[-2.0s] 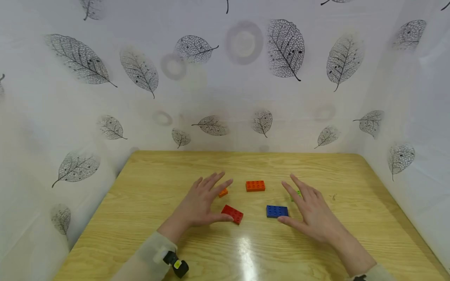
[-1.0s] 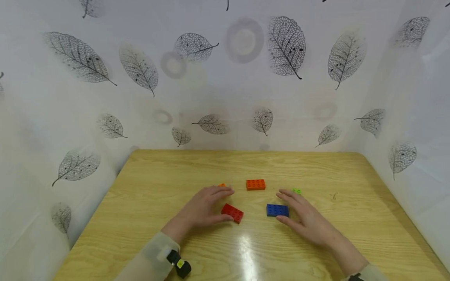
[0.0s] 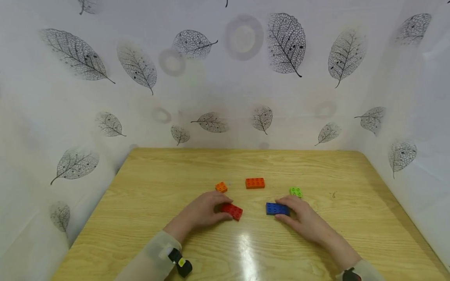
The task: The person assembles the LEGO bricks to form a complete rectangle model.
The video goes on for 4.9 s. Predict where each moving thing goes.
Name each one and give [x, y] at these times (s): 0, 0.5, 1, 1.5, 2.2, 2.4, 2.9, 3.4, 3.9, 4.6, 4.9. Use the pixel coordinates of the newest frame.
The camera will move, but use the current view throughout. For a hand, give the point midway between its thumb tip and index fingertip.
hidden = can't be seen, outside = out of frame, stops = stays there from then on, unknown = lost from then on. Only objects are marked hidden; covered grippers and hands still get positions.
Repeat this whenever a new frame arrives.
red 2x4 LEGO brick: [232, 212] [233, 211] [234, 210] [237, 208] [241, 208] stops
blue 2x4 LEGO brick: [277, 209] [276, 208] [274, 208] [271, 208] [266, 208] stops
left hand: [232, 210] [233, 210] [234, 210] [237, 209] [242, 209] stops
right hand: [275, 209] [274, 209] [272, 209] [269, 209] [263, 209] [263, 209] [260, 209] [261, 205] [261, 191] [259, 181] [257, 183]

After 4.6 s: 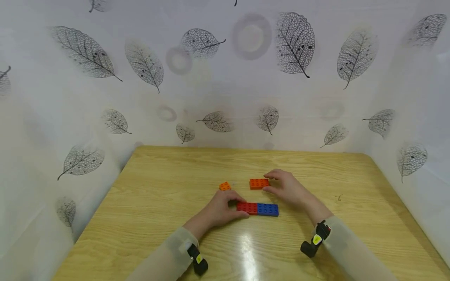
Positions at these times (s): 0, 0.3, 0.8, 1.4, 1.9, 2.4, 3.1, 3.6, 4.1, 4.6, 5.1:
orange 2x4 LEGO brick: [259, 184] [259, 184] [260, 185] [262, 186] [262, 191] [259, 197] [259, 204] stops
right hand: [263, 182] [262, 183] [261, 184] [264, 186] [264, 192] [261, 199] [260, 206] stops

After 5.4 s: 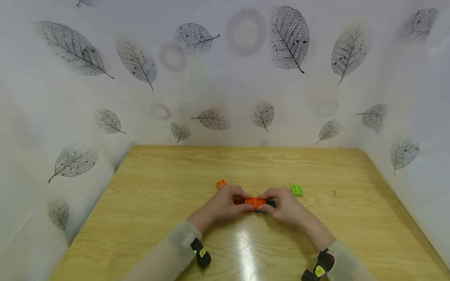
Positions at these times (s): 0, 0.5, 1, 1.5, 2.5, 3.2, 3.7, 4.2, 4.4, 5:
lime green 2x2 LEGO brick: [297, 190] [297, 190] [297, 190] [297, 190] [297, 190] [294, 189] [287, 191] [279, 198] [277, 199] [273, 203]
right hand: [257, 205] [257, 205] [262, 203] [274, 197] [295, 189] [291, 190] [283, 192] [275, 199] [273, 201] [269, 205]

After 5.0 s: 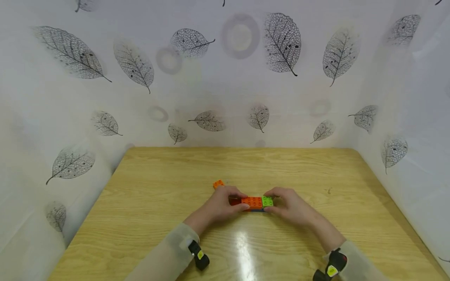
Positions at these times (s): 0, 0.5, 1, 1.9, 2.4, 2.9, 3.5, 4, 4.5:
left hand: [249, 202] [249, 202] [249, 202] [248, 202] [240, 196] [228, 187] [222, 185] stops

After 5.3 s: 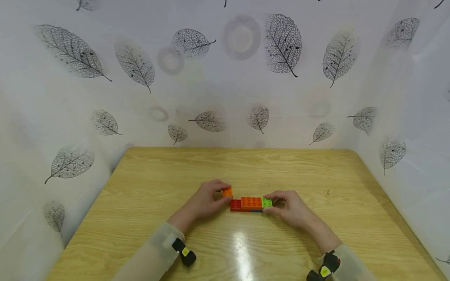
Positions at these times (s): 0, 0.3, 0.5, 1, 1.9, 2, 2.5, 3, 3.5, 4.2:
light orange 2x2 LEGO brick: [227, 192] [231, 196] [233, 198] [236, 201] [237, 202] [236, 202] [236, 202] [237, 201] [237, 198] [236, 197]
left hand: [232, 194] [235, 197] [237, 199] [240, 202] [241, 203] [241, 203] [241, 203] [241, 201] [240, 198] [240, 194]

